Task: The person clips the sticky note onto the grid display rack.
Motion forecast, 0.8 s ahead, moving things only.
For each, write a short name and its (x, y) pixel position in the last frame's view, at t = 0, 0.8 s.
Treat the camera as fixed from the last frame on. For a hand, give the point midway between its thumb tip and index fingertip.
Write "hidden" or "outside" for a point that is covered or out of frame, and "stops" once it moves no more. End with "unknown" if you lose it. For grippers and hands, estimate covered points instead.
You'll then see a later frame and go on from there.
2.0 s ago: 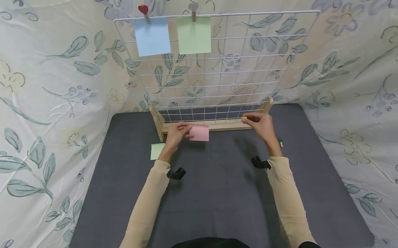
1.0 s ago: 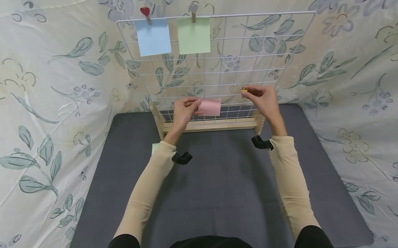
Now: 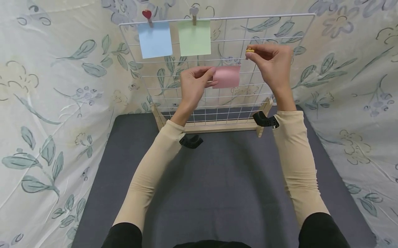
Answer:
pink sticky note: (226, 76) (236, 43)
yellow heart clothespin: (249, 53) (246, 6)
left hand: (217, 67) (224, 29)
right hand: (250, 47) outside

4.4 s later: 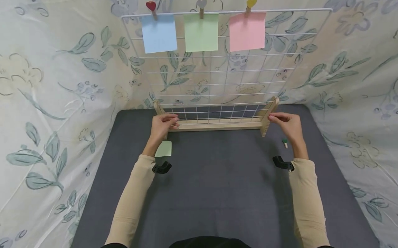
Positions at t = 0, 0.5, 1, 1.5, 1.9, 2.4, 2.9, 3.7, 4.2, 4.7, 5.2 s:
light green sticky note: (164, 149) (164, 149) (164, 149) (164, 148) (165, 146) (173, 144) (185, 141) (208, 125) (224, 115) (240, 101) (254, 87)
green heart clothespin: (285, 143) (285, 143) hidden hidden hidden hidden (287, 131) (282, 105) (293, 85) (291, 73) (297, 59)
left hand: (178, 117) (156, 136) (155, 142) (156, 144) (155, 145) (164, 144) (176, 139) (198, 121) (214, 109) (229, 93) (243, 79)
right hand: (272, 116) (286, 131) (288, 139) (288, 139) (286, 139) (286, 141) (289, 127) (286, 101) (294, 82) (293, 69) (299, 54)

